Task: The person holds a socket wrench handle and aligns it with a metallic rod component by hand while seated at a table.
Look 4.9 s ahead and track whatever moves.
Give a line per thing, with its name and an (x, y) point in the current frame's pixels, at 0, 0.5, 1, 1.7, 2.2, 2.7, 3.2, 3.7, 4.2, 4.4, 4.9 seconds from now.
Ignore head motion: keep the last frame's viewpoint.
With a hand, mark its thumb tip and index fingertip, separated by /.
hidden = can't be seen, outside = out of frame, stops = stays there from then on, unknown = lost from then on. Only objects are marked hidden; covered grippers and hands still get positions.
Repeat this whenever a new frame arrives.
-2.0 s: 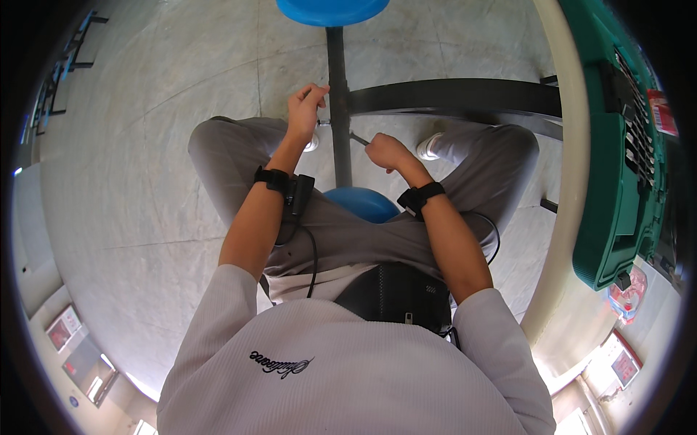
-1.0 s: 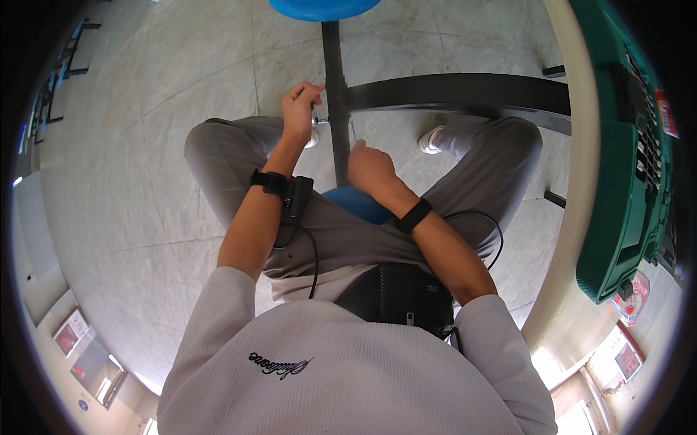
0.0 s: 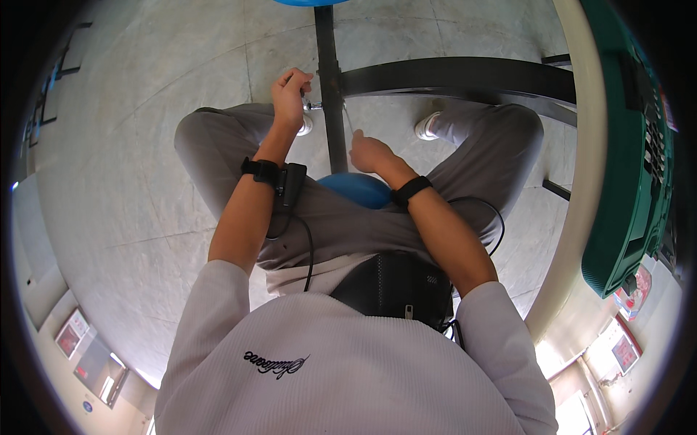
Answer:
ratchet socket wrench with black handle: (304, 99) (303, 99) (304, 96) (304, 95) (302, 95) (300, 84) (307, 79) (309, 78) (306, 77) (300, 78) (299, 83)
silver combination wrench: (352, 129) (346, 129) (346, 129) (350, 123) (351, 121) (353, 116) (347, 121) (349, 117) (357, 120) (359, 121) (365, 124)
left hand: (308, 76)/(305, 86) (307, 74)/(305, 85) (309, 74)/(310, 83) (310, 75)/(307, 84) (311, 75)/(311, 82) (318, 77)/(317, 85) (324, 76)/(325, 81) (325, 76)/(326, 81) (324, 76)/(325, 82) (318, 75)/(319, 81) (316, 76)/(317, 82)
right hand: (355, 154)/(364, 144) (343, 157)/(354, 147) (336, 140)/(346, 159) (342, 124)/(353, 145) (337, 125)/(351, 131) (351, 100)/(356, 116) (337, 136)/(343, 129) (342, 110)/(348, 113) (344, 79)/(353, 85) (347, 78)/(353, 83) (372, 121)/(375, 127)

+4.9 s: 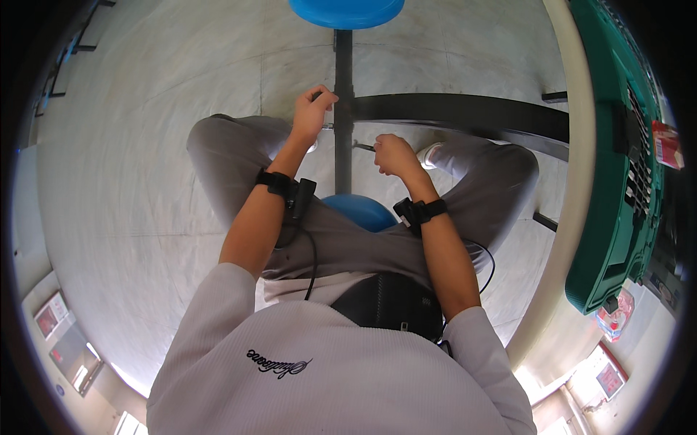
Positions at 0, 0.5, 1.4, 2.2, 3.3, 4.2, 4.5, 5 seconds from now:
silver combination wrench: (372, 149) (380, 139) (372, 146) (355, 151) (366, 150) (374, 153) stops
right hand: (380, 147)/(381, 154) (387, 139)/(383, 148) (377, 148)/(372, 156) (356, 150)/(350, 165) (365, 157)/(372, 166) (380, 156)/(381, 173) (377, 156)/(381, 175) (373, 156)/(369, 174)

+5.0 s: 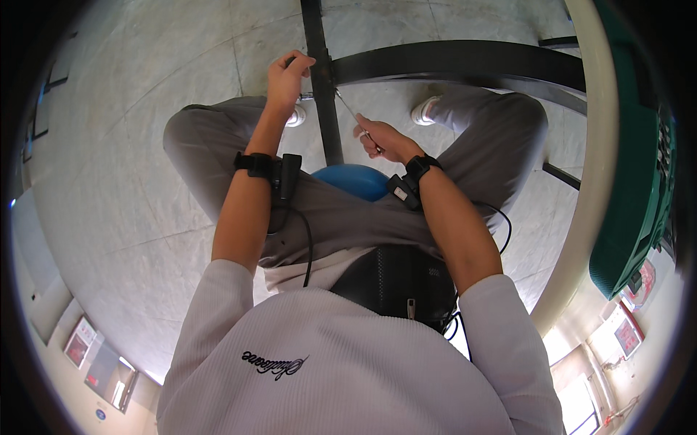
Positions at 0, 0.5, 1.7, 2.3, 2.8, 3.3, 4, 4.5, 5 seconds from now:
silver combination wrench: (357, 120) (354, 122) (346, 129) (340, 119) (338, 110) (340, 110) (337, 113) (348, 117) (350, 122)
left hand: (310, 61)/(308, 69) (309, 60)/(309, 68) (308, 61)/(308, 69) (307, 62)/(301, 72) (301, 64)/(302, 71) (304, 62)/(305, 69) (302, 64)/(299, 73) (302, 59)/(300, 68) (302, 60)/(294, 70)
right hand: (361, 119)/(360, 139) (360, 125)/(351, 132) (347, 131)/(340, 135) (341, 115)/(336, 131) (338, 107)/(333, 125) (337, 90)/(336, 118) (333, 102)/(333, 115) (352, 121)/(342, 125) (353, 127)/(343, 130)

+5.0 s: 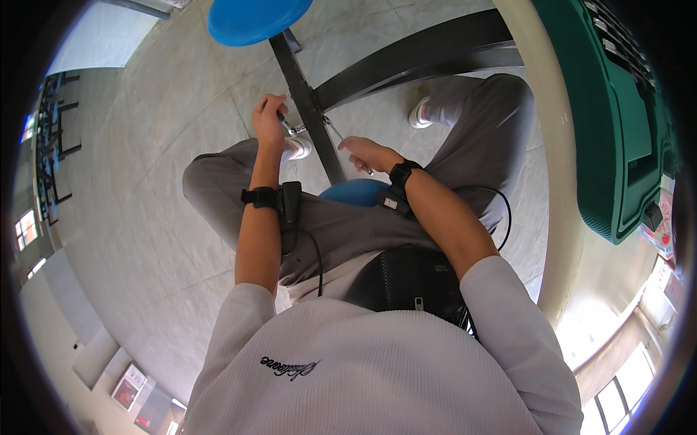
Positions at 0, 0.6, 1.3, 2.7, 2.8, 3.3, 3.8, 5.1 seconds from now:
right hand: (349, 146)/(342, 151) (347, 140)/(347, 157) (346, 144)/(346, 157) (319, 147)/(347, 146) (319, 147)/(345, 148) (319, 147)/(340, 154) (320, 145)/(339, 152) (345, 140)/(343, 153)

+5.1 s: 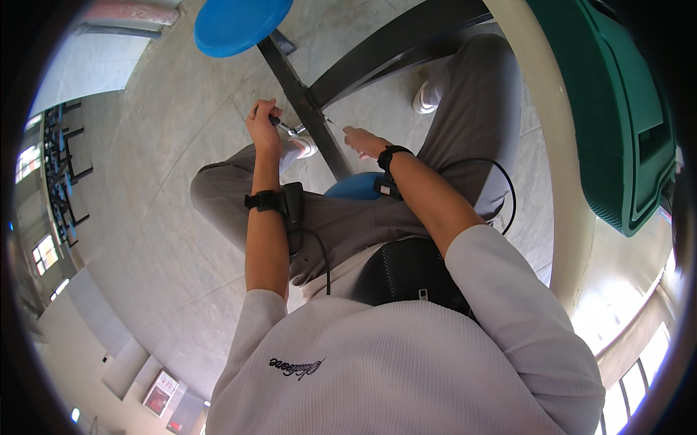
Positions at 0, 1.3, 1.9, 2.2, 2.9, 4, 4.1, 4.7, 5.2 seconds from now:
silver combination wrench: (345, 133) (338, 124) (338, 146) (336, 139) (342, 139) (339, 136) stops
right hand: (348, 134)/(349, 147) (334, 116)/(344, 137) (327, 116)/(334, 135) (319, 125)/(323, 128) (318, 149)/(338, 137) stops

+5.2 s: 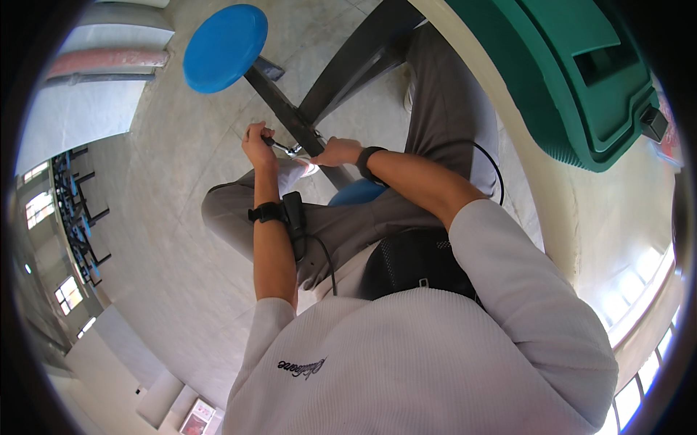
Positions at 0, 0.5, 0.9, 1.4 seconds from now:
silver combination wrench: (328, 146) (346, 142) (358, 144) (365, 140)
left hand: (261, 124)/(262, 133) (269, 116)/(273, 122) (271, 115)/(274, 120) (255, 123)/(264, 130)
right hand: (311, 166)/(335, 149) (331, 134)/(345, 144) (347, 148)/(353, 149) (359, 144)/(366, 144)

